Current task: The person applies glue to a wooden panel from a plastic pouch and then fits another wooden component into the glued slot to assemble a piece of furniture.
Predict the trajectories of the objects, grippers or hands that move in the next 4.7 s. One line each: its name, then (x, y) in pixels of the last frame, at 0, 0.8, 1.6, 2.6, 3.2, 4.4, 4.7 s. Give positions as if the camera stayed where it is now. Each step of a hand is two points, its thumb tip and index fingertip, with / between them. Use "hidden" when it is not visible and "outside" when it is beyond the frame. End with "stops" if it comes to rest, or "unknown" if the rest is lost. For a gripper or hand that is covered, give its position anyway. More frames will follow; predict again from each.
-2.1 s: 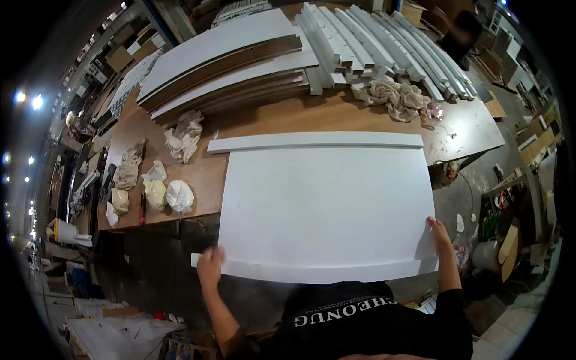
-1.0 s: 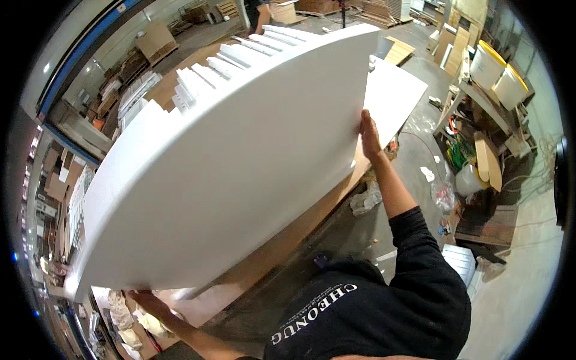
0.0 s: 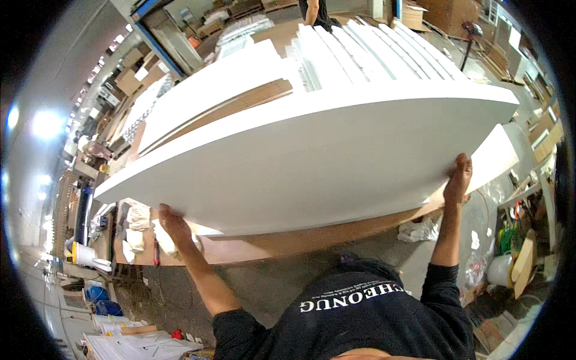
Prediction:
white panel with side rails: (311, 160) (306, 157) (309, 271) (335, 268) (243, 281) (162, 287) (155, 283)
left hand: (160, 207)/(165, 201) (178, 201)/(185, 196) (179, 311)/(171, 283) (244, 328)/(253, 316) (235, 348)/(235, 333) (184, 292)/(193, 283) (177, 281)/(192, 281)
right hand: (465, 155)/(459, 150) (465, 143)/(455, 143) (506, 192)/(503, 168) (427, 220)/(426, 221) (413, 216)/(408, 180) (149, 286)/(151, 281) (153, 280)/(153, 275)

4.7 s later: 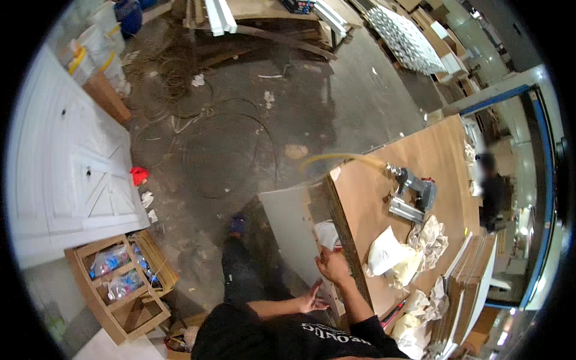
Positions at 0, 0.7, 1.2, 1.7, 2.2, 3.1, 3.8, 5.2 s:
white panel with side rails: (295, 238) (298, 239) (299, 233) (292, 237) (311, 224) hidden hidden hidden
left hand: (319, 279)/(320, 291) (289, 158)/(286, 167) (285, 193)/(295, 181) (278, 196)/(279, 195) (288, 192)/(293, 183) outside outside outside
right hand: (317, 259)/(322, 251) (312, 261)/(324, 250) (316, 256)/(324, 250) (306, 256)/(313, 258) (306, 274)/(316, 265) outside outside outside

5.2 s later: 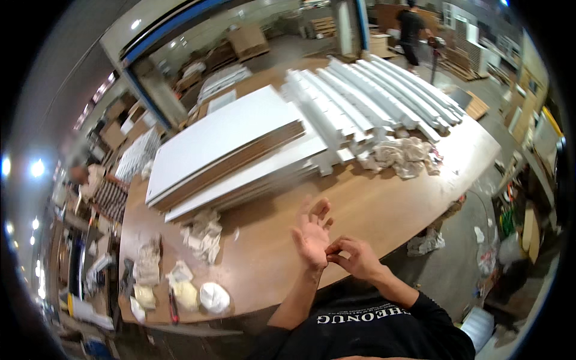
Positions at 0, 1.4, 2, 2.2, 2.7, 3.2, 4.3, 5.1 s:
left hand: (290, 228)/(310, 198) (226, 221)/(258, 180) (230, 221)/(255, 184) (233, 219)/(262, 183) (231, 218)/(262, 180) (239, 219)/(264, 182) (231, 211)/(260, 184) (249, 222)/(266, 210)
right hand: (332, 257)/(331, 254) (298, 240)/(297, 235) (287, 241)/(287, 238) (293, 227)/(294, 222) (301, 239)/(300, 233) (303, 239)/(302, 233) (302, 228)/(300, 224) (285, 173)/(287, 169)

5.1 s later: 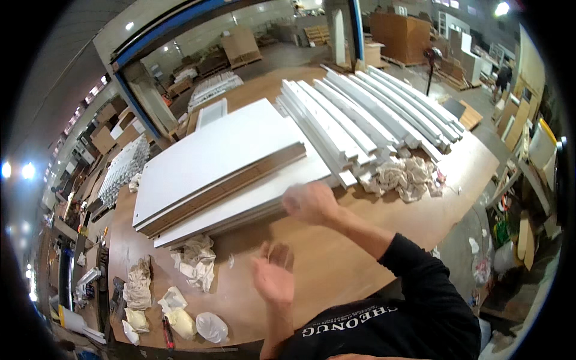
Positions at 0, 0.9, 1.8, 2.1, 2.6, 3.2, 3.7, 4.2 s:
white panel with drilled holes: (214, 157) (203, 177) (269, 219) (293, 224) (315, 224) (302, 233) (308, 236) (305, 237)
yellow plastic glue pouch: (182, 323) (182, 323) (182, 323) (182, 323) (182, 323) (182, 323) (182, 316) (148, 326)
left hand: (253, 259)/(271, 246) (232, 217)/(242, 213) (217, 262)/(215, 254) (280, 283)/(280, 279) (295, 298)/(301, 298) (217, 317)/(207, 323) (192, 314)/(176, 324) (154, 331)/(149, 328)
right hand: (292, 204)/(293, 199) (307, 199)/(309, 191) (387, 205)/(377, 201) (439, 195)/(432, 193) (474, 171)/(472, 162) (468, 162)/(461, 154) (462, 165)/(467, 155) (461, 169)/(460, 157)

